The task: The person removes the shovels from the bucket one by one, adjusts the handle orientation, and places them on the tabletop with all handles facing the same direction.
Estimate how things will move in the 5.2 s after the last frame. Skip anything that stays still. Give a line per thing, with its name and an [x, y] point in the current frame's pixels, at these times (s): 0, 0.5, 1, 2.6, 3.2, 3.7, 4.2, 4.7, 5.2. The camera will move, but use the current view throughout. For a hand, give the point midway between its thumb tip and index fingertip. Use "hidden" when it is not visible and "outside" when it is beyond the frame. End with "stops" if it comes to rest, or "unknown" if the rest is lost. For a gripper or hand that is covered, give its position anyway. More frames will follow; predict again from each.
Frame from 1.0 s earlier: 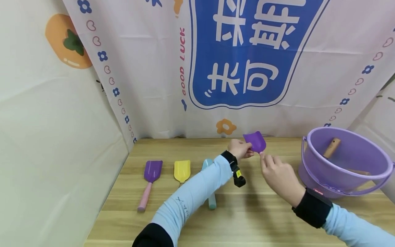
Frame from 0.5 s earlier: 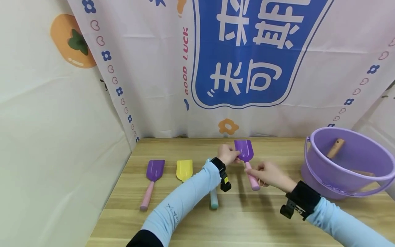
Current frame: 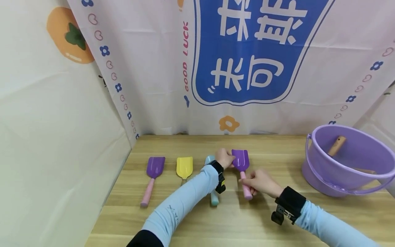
purple shovel with pink handle: [243, 172] [241, 177] [244, 178] [257, 172] stops
pale green shovel with wooden handle: [364, 171] [364, 171] [364, 171] hidden hidden [358, 159] [382, 143] [337, 133] [305, 141]
left hand: [229, 159] [224, 163] [225, 163] [316, 145] [318, 148] [318, 149] [312, 149] [294, 136] [280, 135]
right hand: [238, 184] [236, 189] [238, 188] [333, 155] unknown

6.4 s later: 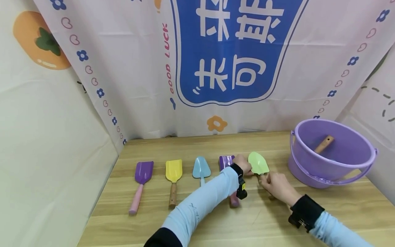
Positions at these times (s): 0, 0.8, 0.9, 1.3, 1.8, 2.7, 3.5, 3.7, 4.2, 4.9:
yellow shovel with wooden handle: [322, 147] [322, 147] [322, 147] [322, 147] [322, 147] [321, 148] [324, 148] [325, 148] [327, 149] [330, 137]
left hand: [243, 169] [244, 170] [244, 170] [243, 172] [259, 147] [303, 145] [303, 146] [302, 146] [302, 146] [277, 152]
right hand: [258, 183] [256, 184] [256, 184] [258, 181] [271, 154] [313, 147] unknown

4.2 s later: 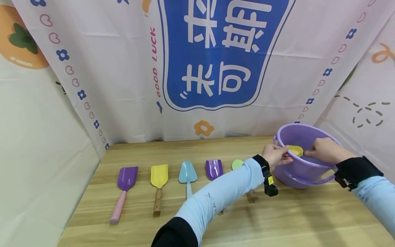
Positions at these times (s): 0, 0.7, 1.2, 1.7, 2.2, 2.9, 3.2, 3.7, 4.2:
yellow shovel with wooden handle: [305, 152] [308, 141] [250, 166] [201, 182] [164, 209] [132, 237] [129, 240] stops
left hand: [284, 150] [261, 155] [236, 165] [197, 180] [161, 208] outside outside outside [116, 245]
right hand: [305, 155] [309, 151] [250, 171] [200, 189] [163, 180] [135, 200] [135, 203] [138, 203] [147, 189]

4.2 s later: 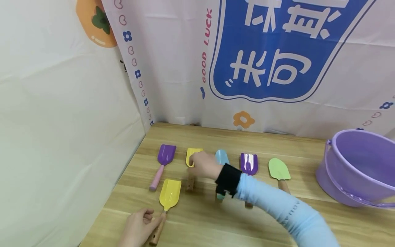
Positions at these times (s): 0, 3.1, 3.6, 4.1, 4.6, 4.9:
yellow shovel with wooden handle: [165, 212] [168, 202] stops
bright green shovel with yellow handle: hidden [368, 145] [309, 162] [291, 173] [283, 203] [281, 219]
left hand: [155, 212] [310, 145] [287, 139] [272, 150] [267, 167] [263, 179]
right hand: [185, 170] [351, 148] [302, 166] [286, 178] [278, 214] [276, 227]

